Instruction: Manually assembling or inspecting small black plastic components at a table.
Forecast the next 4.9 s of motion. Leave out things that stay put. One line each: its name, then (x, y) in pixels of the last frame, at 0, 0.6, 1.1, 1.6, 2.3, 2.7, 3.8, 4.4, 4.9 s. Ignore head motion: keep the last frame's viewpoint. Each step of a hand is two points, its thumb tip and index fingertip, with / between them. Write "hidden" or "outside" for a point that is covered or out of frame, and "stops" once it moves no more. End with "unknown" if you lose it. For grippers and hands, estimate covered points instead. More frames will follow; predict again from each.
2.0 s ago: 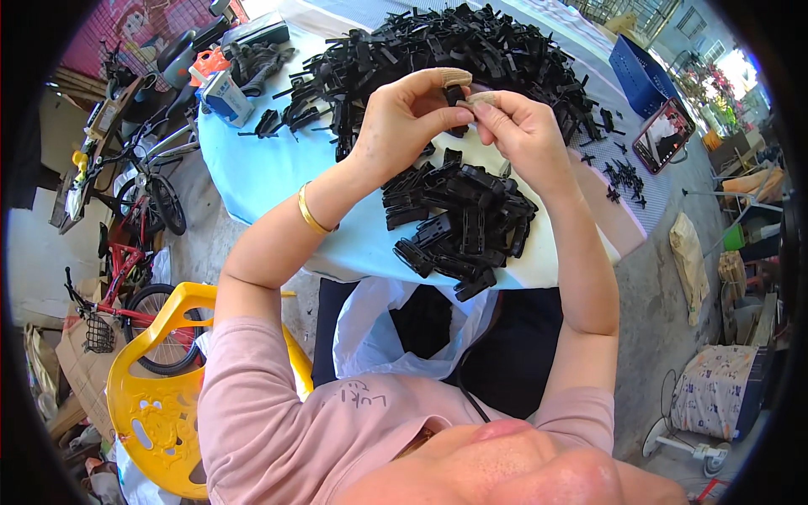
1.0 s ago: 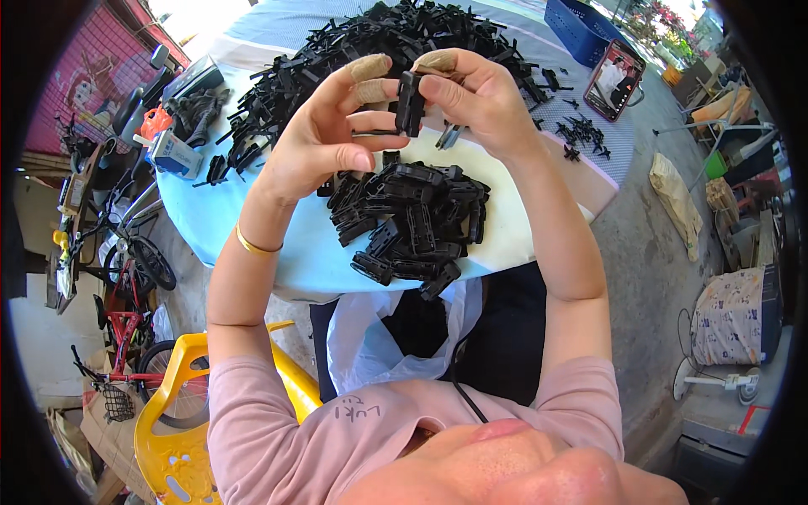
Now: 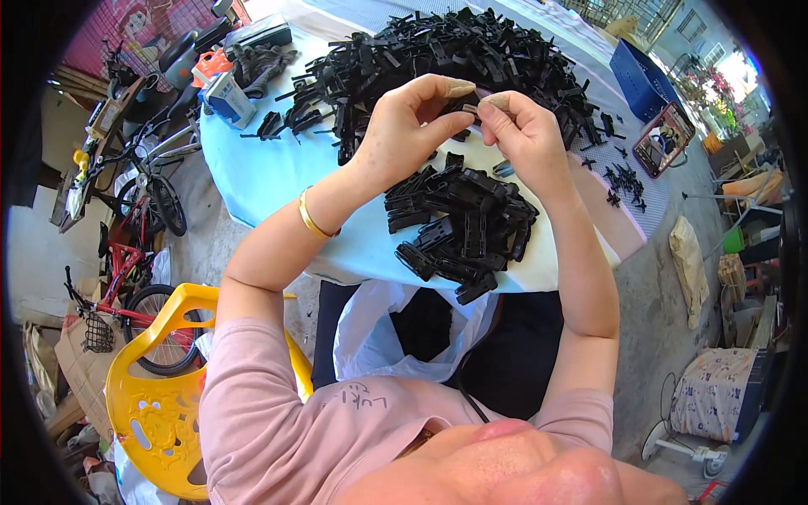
small blue-handled metal tool: (497, 154) (545, 157) (505, 110) (500, 100) (495, 144) (499, 148) (510, 159) (497, 153) (543, 143)
black plastic clip: (460, 104) (477, 119) (481, 100) (444, 98) (457, 100) (455, 103) (463, 99) (455, 111) (478, 185)
left hand: (465, 122)/(467, 92) (479, 138)/(483, 105) (455, 97)/(466, 93) (454, 111)/(456, 82) (471, 122)/(464, 89) (468, 123)/(462, 87) (465, 116)/(459, 95) (465, 123)/(462, 101) (477, 208)/(497, 179)
right hand: (481, 108)/(476, 114) (526, 118)/(519, 107) (503, 124)/(498, 102) (495, 114)/(492, 83) (475, 111)/(464, 112) (478, 107)/(466, 106) (492, 105)/(481, 105) (478, 116)/(471, 122) (548, 149)/(545, 135)

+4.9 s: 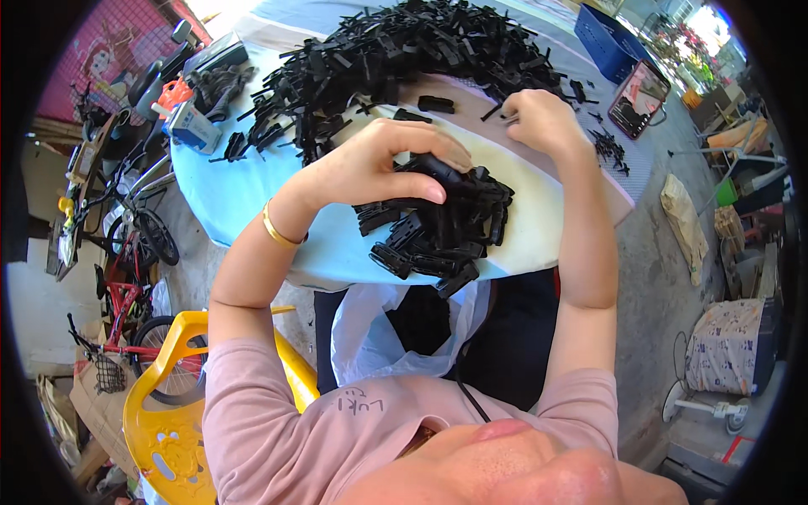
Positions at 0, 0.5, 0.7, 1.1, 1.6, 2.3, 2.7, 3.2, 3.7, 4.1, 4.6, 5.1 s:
small blue-handled metal tool: (511, 120) (514, 124) (477, 109) (462, 97) (439, 78) (434, 97) (432, 107) (455, 122) (481, 139) (472, 147) (460, 141) (452, 141)
black plastic clip: (442, 174) (459, 158) (459, 158) hidden hidden hidden hidden hidden hidden hidden hidden hidden
black plastic clip: hidden hidden hidden (415, 110) (400, 71) (403, 84) (405, 91) (397, 95) (433, 105) (426, 127) (414, 92) (401, 109)
left hand: (442, 198)/(460, 166) (430, 124)/(448, 121) (413, 94)/(429, 91) (382, 80)/(415, 80) (378, 71)/(406, 53) (422, 129)/(433, 87) (420, 109)/(413, 77) (418, 106)/(409, 82) (412, 155)/(419, 59) (420, 138)/(425, 122) (422, 112)/(417, 81) (424, 116)/(413, 96)
right hand: (517, 126)/(513, 111) (517, 135)/(522, 124) (482, 125)/(473, 108) (440, 131)/(431, 122) (448, 100)/(446, 90) (425, 110)/(418, 96) (435, 95)/(423, 97) (423, 96)/(414, 101) (445, 100)/(440, 82) (441, 118)/(427, 101) (437, 94)/(431, 98) (429, 100)/(423, 113)

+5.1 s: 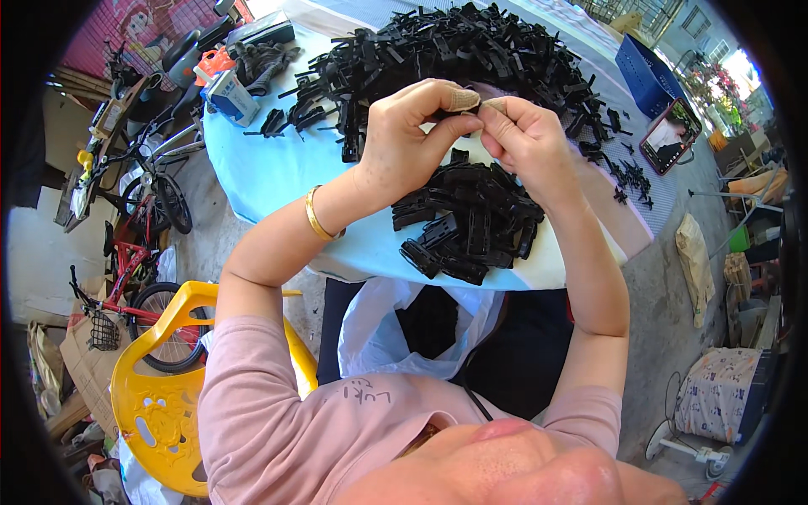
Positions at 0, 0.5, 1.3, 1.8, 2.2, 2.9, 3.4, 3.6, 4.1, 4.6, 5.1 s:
small blue-handled metal tool: (496, 151) (500, 148) (507, 142) (503, 157) (502, 160) (512, 155) (516, 160) (503, 149) (503, 156) (512, 157) hidden
black plastic clip: (452, 112) (482, 181) hidden hidden hidden hidden hidden hidden hidden hidden hidden
black plastic clip: hidden (457, 123) (459, 101) (460, 97) (458, 109) (469, 97) (473, 105) (465, 99) (464, 97) (465, 108) (389, 170)
left hand: (473, 122)/(466, 101) (490, 216)/(504, 178) (478, 116)/(466, 76) (476, 119)/(477, 78) (469, 116)/(469, 93) (455, 86)/(478, 65) (479, 132)/(482, 84) (472, 117)/(472, 79) (471, 110)/(461, 89) (465, 119)/(464, 98) (372, 188)/(392, 153)
right hand: (480, 108)/(472, 120) (542, 128)/(535, 116) (497, 95)/(483, 89) (481, 106)/(470, 104) (479, 108)/(469, 107) (495, 105)/(488, 86) (485, 104)/(486, 104) (490, 97)/(480, 100) (482, 106)/(474, 108) (504, 101)/(491, 100) (468, 120)/(468, 115)

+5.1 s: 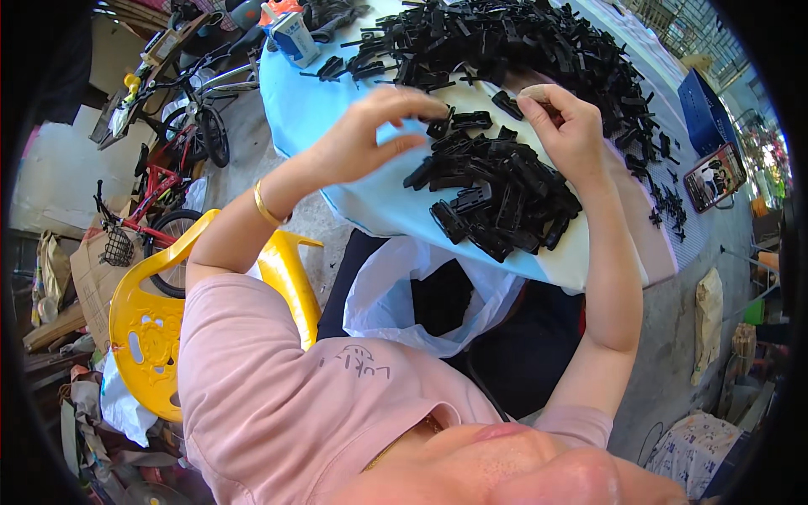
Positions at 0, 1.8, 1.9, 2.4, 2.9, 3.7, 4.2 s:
black plastic clip: (438, 125) (405, 155) stops
black plastic clip: (508, 105) (534, 92) (530, 84) (527, 74) (520, 79) (532, 90) (523, 76)
left hand: (417, 144)/(443, 114) (517, 107)/(524, 102) (520, 100)/(521, 99) (525, 90)/(530, 65) (527, 95)/(526, 74) (532, 103)/(550, 74) (529, 95)/(537, 66)
right hand: (524, 101)/(524, 97) (540, 105)/(543, 78) (542, 96)/(546, 72) (546, 87)/(539, 84) (538, 91)/(530, 95) (537, 94)/(543, 84) (542, 89)/(531, 81)

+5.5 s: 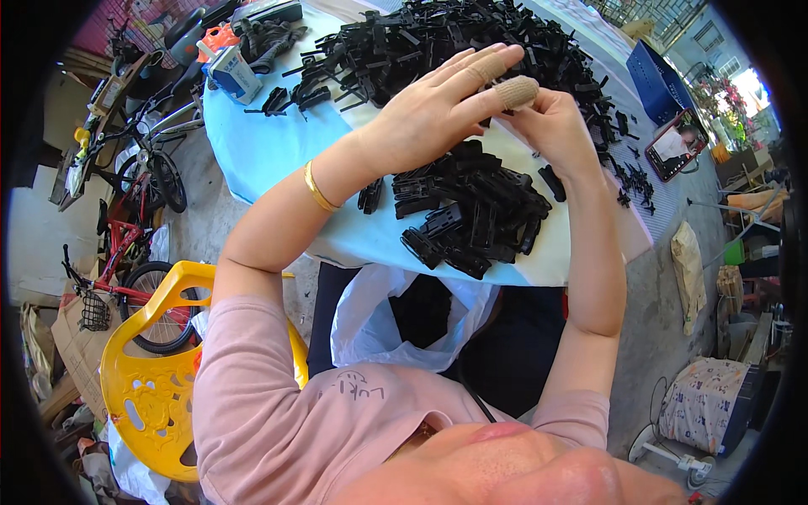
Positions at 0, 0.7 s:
left hand: (476, 120)/(528, 85) (486, 108)/(480, 75)
right hand: (501, 102)/(498, 101) (494, 96)/(482, 93)

